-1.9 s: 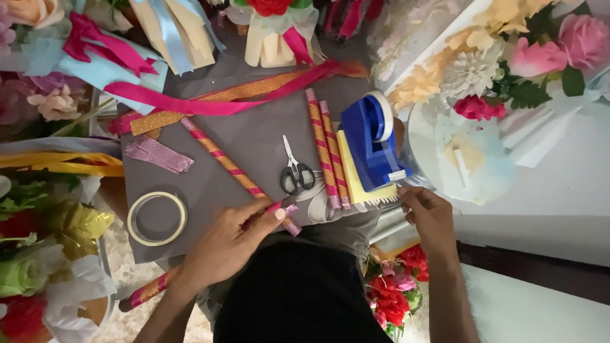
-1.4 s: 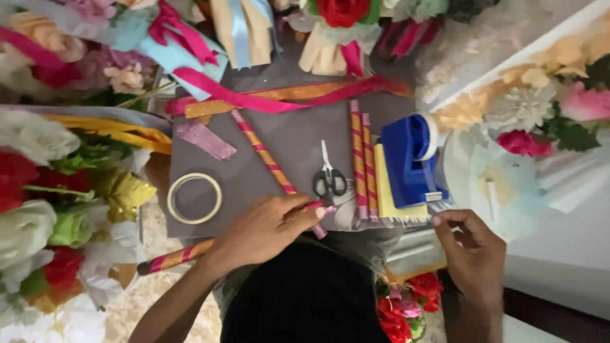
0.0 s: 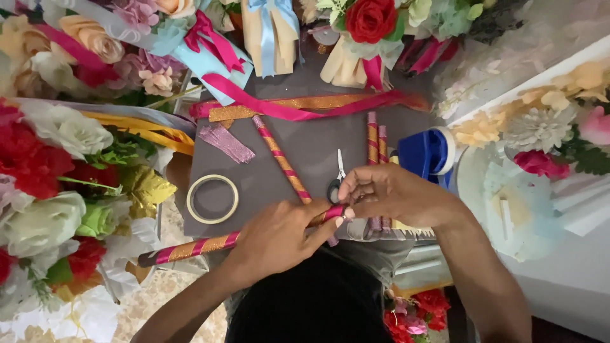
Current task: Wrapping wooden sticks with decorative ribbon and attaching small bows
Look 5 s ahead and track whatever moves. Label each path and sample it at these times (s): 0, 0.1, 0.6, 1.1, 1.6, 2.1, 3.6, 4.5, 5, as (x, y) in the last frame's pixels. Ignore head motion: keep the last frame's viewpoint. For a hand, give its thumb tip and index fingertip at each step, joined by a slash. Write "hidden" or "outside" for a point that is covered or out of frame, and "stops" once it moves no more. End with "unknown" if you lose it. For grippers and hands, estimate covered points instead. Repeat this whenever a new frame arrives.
stick wrapped in gold and magenta ribbon: (244, 237) (246, 236) (284, 236) (288, 244) (295, 248) (296, 236) stops
short pink glitter ribbon piece: (347, 215) (349, 215) (339, 191) (338, 184) (341, 185) (342, 182) (339, 173) stops
left hand: (338, 220)/(318, 235) (338, 219)/(317, 235) (328, 185)/(331, 207) (322, 178)/(328, 206) (323, 180)/(332, 212) (339, 182)/(332, 216) (325, 165)/(340, 203) (322, 160)/(320, 202) (322, 163)/(317, 204)
right hand: (346, 215)/(343, 203) (348, 211)/(341, 207) (345, 206)/(345, 203) (344, 187)/(344, 194) (346, 191)/(343, 169) (343, 189)/(338, 177) (338, 181)/(332, 168) (342, 174)/(344, 181) (337, 174)/(332, 160)

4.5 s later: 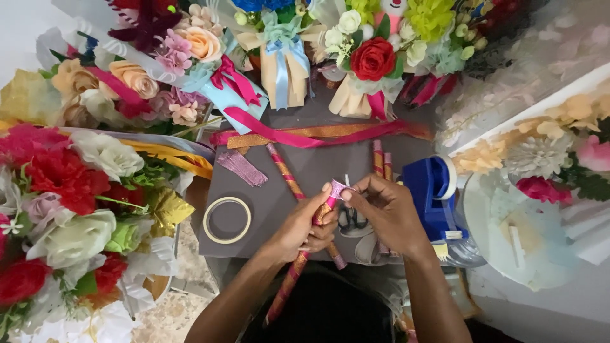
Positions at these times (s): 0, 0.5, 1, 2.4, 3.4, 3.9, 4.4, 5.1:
stick wrapped in gold and magenta ribbon: (305, 252) (305, 255) (307, 252) (306, 264) (302, 263) (316, 261) (311, 260) (313, 255)
short pink glitter ribbon piece: (338, 190) (339, 193) (344, 192) (347, 203) (340, 207) (352, 210) (350, 204) (347, 192)
left hand: (327, 182)/(325, 221) (327, 185)/(323, 223) (340, 188)/(338, 225) (336, 192)/(342, 233) (335, 213)/(333, 237) (347, 217)/(342, 243) (345, 210)/(341, 235) (343, 203)/(343, 225)
right hand: (345, 194)/(347, 201) (340, 195)/(336, 182) (341, 196)/(338, 187) (347, 208)/(347, 196) (411, 275)/(408, 275) (453, 257)/(446, 264) (453, 256)/(450, 259) (357, 200)/(356, 208)

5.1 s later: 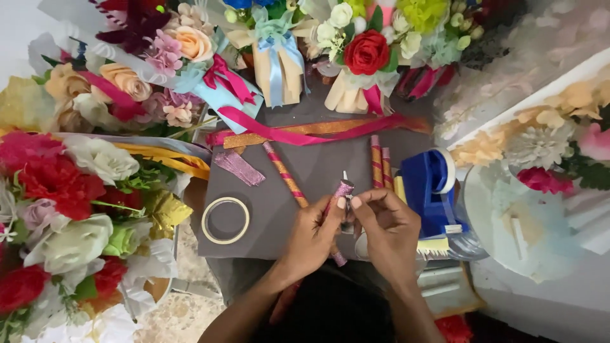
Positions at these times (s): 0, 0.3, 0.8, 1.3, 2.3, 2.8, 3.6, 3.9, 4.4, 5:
stick wrapped in gold and magenta ribbon: (311, 254) (311, 256) (309, 260) (306, 263) (300, 264) (296, 267) (327, 202) (315, 200) (271, 288) (239, 285)
short pink glitter ribbon piece: (344, 191) (345, 191) (346, 193) (347, 195) (347, 195) (345, 194) (308, 121) (274, 134) outside hidden
left hand: (340, 201)/(341, 224) (341, 201)/(343, 224) (341, 200)/(344, 227) (342, 200)/(342, 229) (344, 199)/(343, 228) (341, 197)/(342, 225) (308, 127)/(324, 144) (280, 143)/(297, 150) (290, 245)/(324, 246) (244, 231)/(263, 252)
right hand: (354, 198)/(353, 206) (354, 195)/(355, 200) (349, 198)/(346, 193) (353, 203)/(346, 197) (343, 196)/(342, 204) (341, 195)/(340, 203) (337, 256)/(335, 249) (344, 259)/(340, 252) (315, 228)/(332, 244) (231, 157)/(242, 157)

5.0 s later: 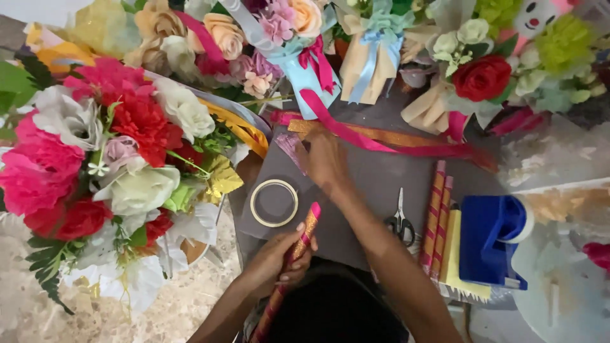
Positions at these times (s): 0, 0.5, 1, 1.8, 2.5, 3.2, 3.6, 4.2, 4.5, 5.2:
stick wrapped in gold and magenta ribbon: (286, 276) (290, 276) (293, 275) (293, 271) (309, 261) (342, 254) (351, 257) (346, 254) (342, 256) (345, 250)
short pink glitter ribbon piece: hidden hidden hidden hidden (355, 162) (428, 226) (427, 229) (428, 236) (428, 239) (432, 246)
left hand: (303, 224)/(316, 250) (308, 222)/(320, 247) (309, 222)/(322, 248) (309, 219)/(321, 245) (328, 191)/(340, 220) (404, 208)/(400, 233) (416, 216)/(400, 243) (419, 227)/(404, 246) (422, 227)/(401, 250) (432, 242)/(403, 259)
right hand: (297, 142)/(307, 144) (298, 146)/(304, 151) (303, 146)/(301, 153) (303, 152)/(299, 152) (355, 169)/(355, 160) (429, 224)/(435, 215) (429, 225)/(440, 222) (428, 227)/(438, 223) (424, 232)/(427, 212) (426, 241)/(426, 222)

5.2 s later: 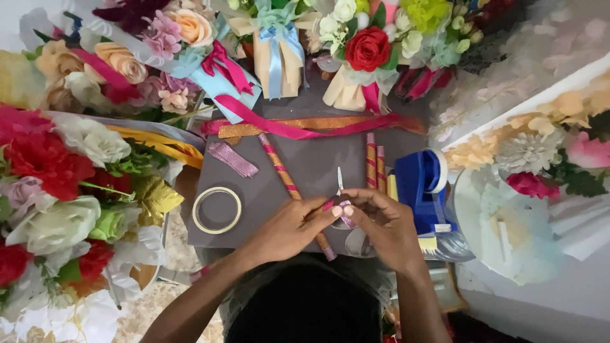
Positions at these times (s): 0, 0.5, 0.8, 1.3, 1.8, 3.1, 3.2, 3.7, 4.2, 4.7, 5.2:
stick wrapped in gold and magenta ribbon: (267, 238) (264, 237) (267, 240) (269, 240) (267, 238) (249, 231) (248, 231) (248, 230) (250, 233) (253, 234) (258, 236)
short pink glitter ribbon piece: hidden (193, 270) (200, 266) (196, 264) (198, 260) (160, 253) (160, 253) (159, 253) (160, 259) (168, 262) (171, 270)
left hand: (339, 210)/(320, 233) (332, 212)/(309, 228) (338, 214)/(308, 231) (342, 218)/(333, 240) (344, 218)/(335, 235) (336, 213)/(314, 232) (336, 211)/(316, 232) (338, 210)/(315, 231) stops
right hand: (343, 211)/(343, 194) (384, 256)/(388, 246) (445, 261)/(437, 261) (439, 253)/(432, 258) (438, 253)/(429, 258) (358, 209)/(350, 204) (360, 211)/(353, 208) (349, 210)/(341, 209) (350, 204)/(340, 202) (346, 207)/(340, 204) (342, 201)/(335, 205)

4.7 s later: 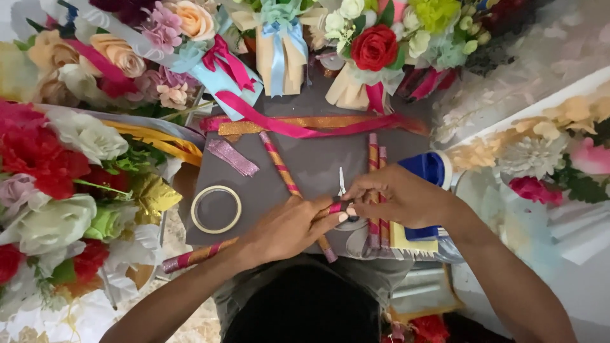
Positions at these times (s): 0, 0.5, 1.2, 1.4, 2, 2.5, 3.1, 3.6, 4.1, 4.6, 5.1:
stick wrapped in gold and magenta ribbon: (257, 236) (262, 238) (281, 247) (283, 250) (290, 254) (295, 247) (296, 247) (297, 249) (294, 254) (300, 241) (300, 244)
short pink glitter ribbon piece: (171, 265) (174, 274) (223, 311) (230, 318) (241, 320) (247, 305) (254, 310) (251, 317) (248, 326) (256, 299) (254, 304)
short pink glitter ribbon piece: (351, 212) (352, 209) (339, 188) (338, 187) (343, 189) (344, 187) (342, 180) (342, 185) (341, 189) (347, 185) (347, 182)
left hand: (341, 211)/(322, 228) (341, 213)/(323, 229) (328, 187)/(327, 212) (326, 186)/(328, 213) (329, 187)/(337, 218) (335, 184)/(334, 213) (327, 179)/(331, 210) (330, 183)/(330, 218) (329, 182)/(324, 219) (335, 184)/(339, 215) (340, 186)/(337, 219)
right hand: (353, 210)/(346, 207) (349, 204)/(341, 208) (340, 197)/(341, 201) (342, 194)/(342, 203) (335, 194)/(337, 204) (345, 194)/(339, 182) (354, 191)/(351, 193) (347, 189)/(349, 195) (348, 192)/(346, 193) (351, 191)/(347, 180) (347, 188)/(346, 183)

